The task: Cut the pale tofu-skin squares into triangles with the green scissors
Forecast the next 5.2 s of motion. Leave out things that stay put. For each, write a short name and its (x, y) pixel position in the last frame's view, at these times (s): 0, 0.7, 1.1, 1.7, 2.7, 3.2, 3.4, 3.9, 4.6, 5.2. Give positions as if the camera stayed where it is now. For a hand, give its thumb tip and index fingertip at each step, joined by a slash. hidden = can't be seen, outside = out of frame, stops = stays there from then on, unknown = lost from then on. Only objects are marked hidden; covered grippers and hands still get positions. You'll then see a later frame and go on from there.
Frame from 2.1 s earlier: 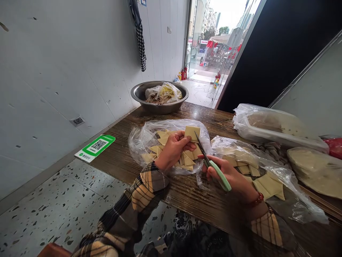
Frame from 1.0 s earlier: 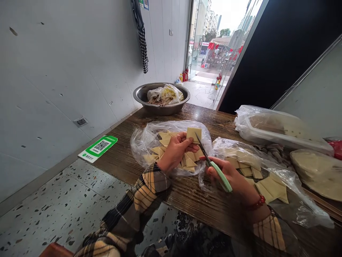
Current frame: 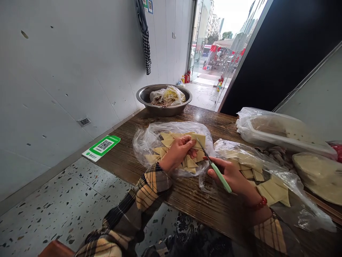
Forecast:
green-handled scissors: (212, 165) (212, 164) (211, 164) (218, 158) (220, 155) (219, 160) (217, 163) (215, 167) (214, 165) (214, 163)
pale tofu-skin strip: hidden hidden hidden hidden (197, 144) (192, 133) (187, 130) (196, 135) (197, 140) (197, 145)
left hand: (199, 140)/(198, 145) (196, 138)/(193, 143) (200, 142)/(197, 148) (192, 137)/(189, 131) (195, 148)/(193, 148) (192, 129)/(188, 128) (188, 131)/(186, 128) (193, 137)/(192, 135) (198, 141)/(194, 139) (201, 146)/(197, 144)
right hand: (206, 171)/(203, 159) (206, 170)/(203, 159) (205, 168)/(202, 159) (212, 160)/(207, 154) (215, 158)/(209, 152) (214, 164)/(206, 154) (213, 170)/(205, 160) (210, 174)/(203, 162) (208, 171)/(203, 160) (207, 168)/(203, 159)

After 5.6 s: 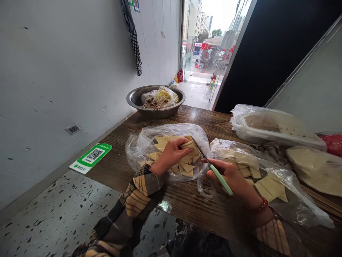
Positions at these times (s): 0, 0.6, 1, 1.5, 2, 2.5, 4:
pale tofu-skin strip: (188, 146) (186, 137) (188, 138) (190, 140) (191, 142) (190, 142) (192, 147)
left hand: (194, 149)/(191, 150) (188, 141)/(186, 136) (190, 142)/(188, 139) (193, 144)/(192, 143) (193, 145)/(191, 145) (193, 145)/(190, 146) (192, 144)/(191, 148)
right hand: (205, 172)/(201, 164) (207, 172)/(200, 161) (206, 176)/(199, 163) (206, 176)/(199, 163) (206, 178)/(199, 165) (205, 177)/(200, 165) (204, 176)/(201, 163)

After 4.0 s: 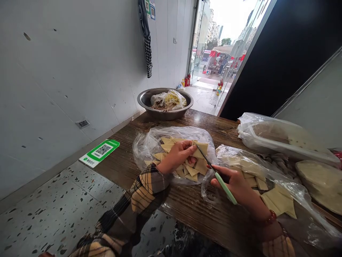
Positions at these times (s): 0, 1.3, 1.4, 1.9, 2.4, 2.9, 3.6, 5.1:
green-handled scissors: (216, 173) (222, 165) (222, 165) (222, 165) (224, 164) (223, 167) (218, 168) (216, 173)
pale tofu-skin square: (201, 167) (201, 167) (201, 167) (201, 167) (196, 144) (194, 142) (192, 142) (199, 143)
left hand: (200, 147)/(198, 152) (194, 145)/(194, 134) (195, 148)/(198, 139) (200, 165)/(204, 162) (195, 144)/(194, 143) (191, 140)/(190, 139) (194, 144)/(188, 141) (201, 146)/(198, 145)
right hand: (210, 180)/(206, 168) (215, 168)/(213, 161) (216, 168)/(212, 161) (215, 169)/(212, 161) (218, 167)/(213, 159) (215, 170)/(211, 161) (212, 175)/(209, 163) (211, 180)/(204, 168)

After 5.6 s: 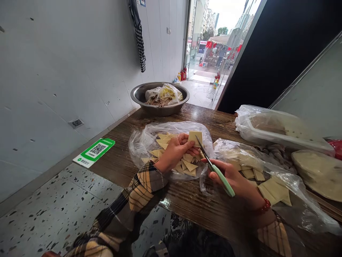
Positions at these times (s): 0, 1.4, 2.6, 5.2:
green-handled scissors: (213, 166) (213, 166) (213, 167) (309, 141)
pale tofu-skin square: (196, 138) (197, 143) (198, 148) hidden
left hand: (197, 142)/(195, 142) (196, 142)/(194, 146) (198, 144)/(195, 149) (249, 162)/(251, 152)
right hand: (207, 173)/(201, 164) (207, 174)/(203, 162) (207, 173)/(203, 161) (297, 140)/(307, 126)

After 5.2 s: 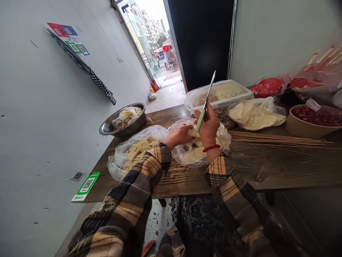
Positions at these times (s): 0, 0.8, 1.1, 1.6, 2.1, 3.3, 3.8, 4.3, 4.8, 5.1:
green-handled scissors: (205, 107) (200, 110) (198, 112) (177, 132) (163, 153) (163, 156) (167, 154) (167, 155) (168, 153) (169, 150)
long pale tofu-skin strip: (194, 133) (189, 148) (182, 150) (144, 149) (140, 139) (144, 143) (141, 145) (143, 147) (145, 147) (143, 145)
left hand: (193, 138)/(195, 130) (183, 149)/(189, 146) (176, 150)/(182, 149) (141, 151)/(142, 147) (137, 141)/(137, 137) (140, 146)/(141, 143) (138, 146)/(141, 143) (142, 146)/(147, 146) (145, 147)/(149, 147) (141, 144)/(146, 143)
right hand: (196, 111)/(201, 98) (191, 114)/(197, 103) (188, 117)/(195, 107) (169, 137)/(171, 127) (158, 161)/(160, 154) (155, 163)/(159, 155) (161, 161)/(164, 154) (161, 163)/(163, 154) (162, 160)/(165, 153) (162, 157)/(166, 150)

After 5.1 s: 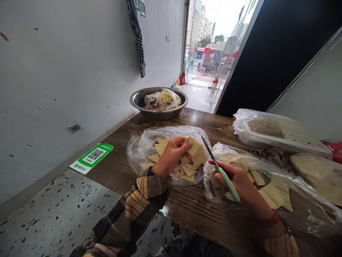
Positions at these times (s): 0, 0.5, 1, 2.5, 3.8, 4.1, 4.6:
green-handled scissors: (219, 168) (220, 171) (218, 172) (213, 175) (212, 175) (212, 174) (209, 170)
right hand: (212, 174)/(208, 163) (211, 178)/(206, 164) (211, 180)/(207, 163) (206, 184)/(200, 169) (205, 182)/(203, 167) (205, 181)/(204, 167) (201, 177)/(200, 164)

